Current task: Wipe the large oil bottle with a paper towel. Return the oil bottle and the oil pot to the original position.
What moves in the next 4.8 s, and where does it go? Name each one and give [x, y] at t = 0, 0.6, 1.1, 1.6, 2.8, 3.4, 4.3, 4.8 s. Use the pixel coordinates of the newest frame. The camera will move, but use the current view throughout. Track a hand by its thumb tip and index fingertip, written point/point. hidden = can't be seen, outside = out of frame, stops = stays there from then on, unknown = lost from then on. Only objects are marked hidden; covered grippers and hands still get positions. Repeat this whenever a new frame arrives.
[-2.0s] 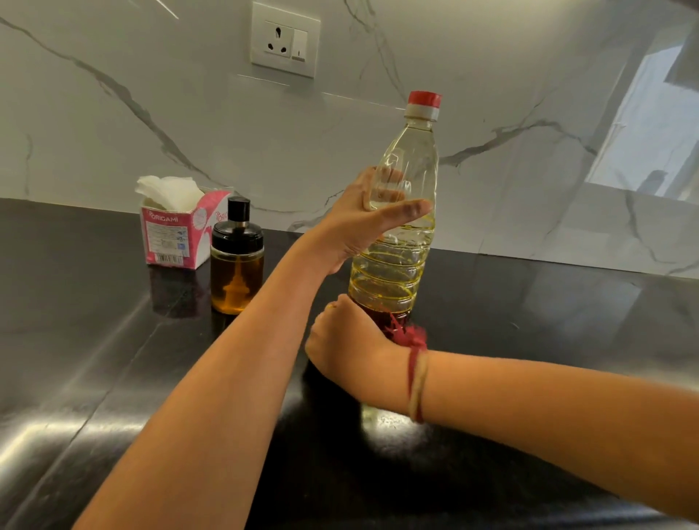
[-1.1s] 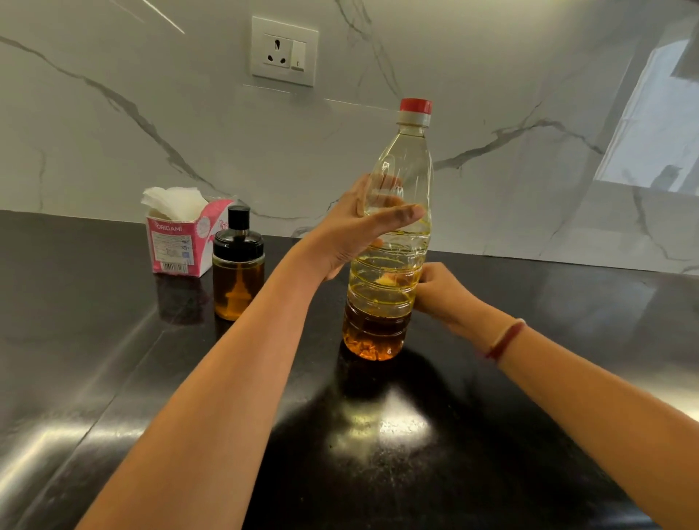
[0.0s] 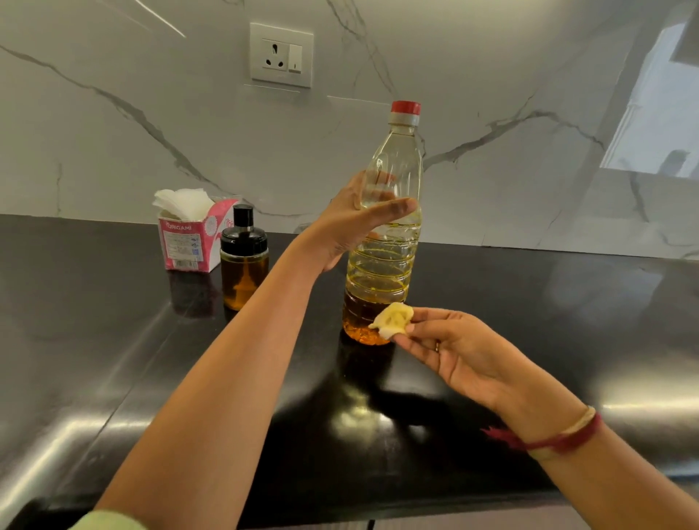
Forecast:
crumpled oil-stained paper towel: [392, 319] [418, 307] [400, 313] [572, 436] outside hidden hidden hidden
left hand: [417, 208]/[396, 181] [373, 194]/[335, 181] [393, 294]/[381, 275] [620, 494]/[589, 448] outside outside [352, 270]/[339, 256] [347, 261]/[339, 257]
right hand: [402, 332]/[387, 318] [429, 314]/[423, 300] [411, 320]/[405, 311] [674, 501]/[626, 451] outside outside [408, 273]/[427, 257] [343, 259]/[387, 231]

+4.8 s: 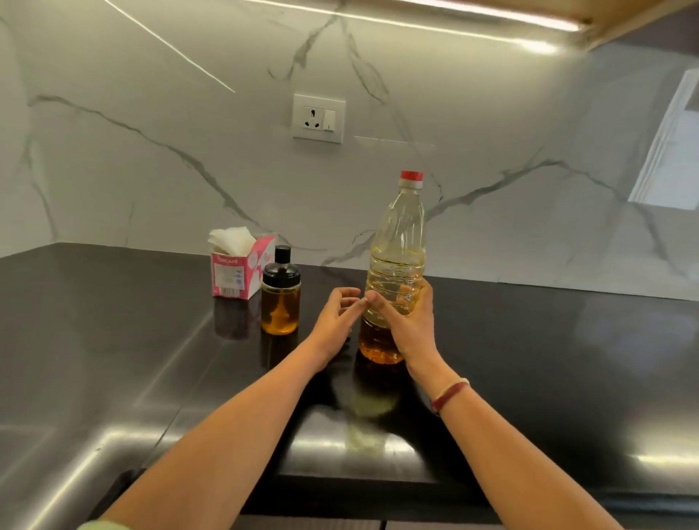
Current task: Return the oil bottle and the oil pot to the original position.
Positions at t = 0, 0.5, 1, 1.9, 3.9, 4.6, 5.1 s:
large clear oil bottle with red cap: [396, 270] [379, 266] [362, 253] [372, 229] [377, 224] stops
small glass oil pot with black lid: [281, 295] [281, 295] [281, 295] [281, 295] hidden [348, 267] [332, 251]
left hand: [368, 294]/[361, 290] [348, 275]/[356, 285] [343, 276]/[321, 272] [339, 278]/[319, 272] [349, 263]/[338, 245] [323, 300]/[306, 277] [326, 305]/[311, 281]
right hand: [364, 294]/[402, 270] [345, 325]/[380, 282] [332, 298]/[357, 282] [349, 262]/[372, 257] unknown

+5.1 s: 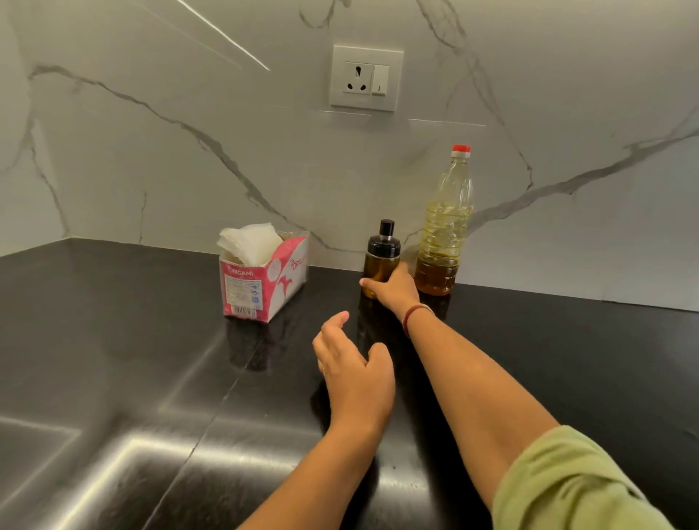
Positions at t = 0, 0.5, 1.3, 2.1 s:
right hand: [360, 278]/[388, 266] [361, 275]/[390, 268] [416, 272]/[450, 265] [363, 267]/[383, 277]

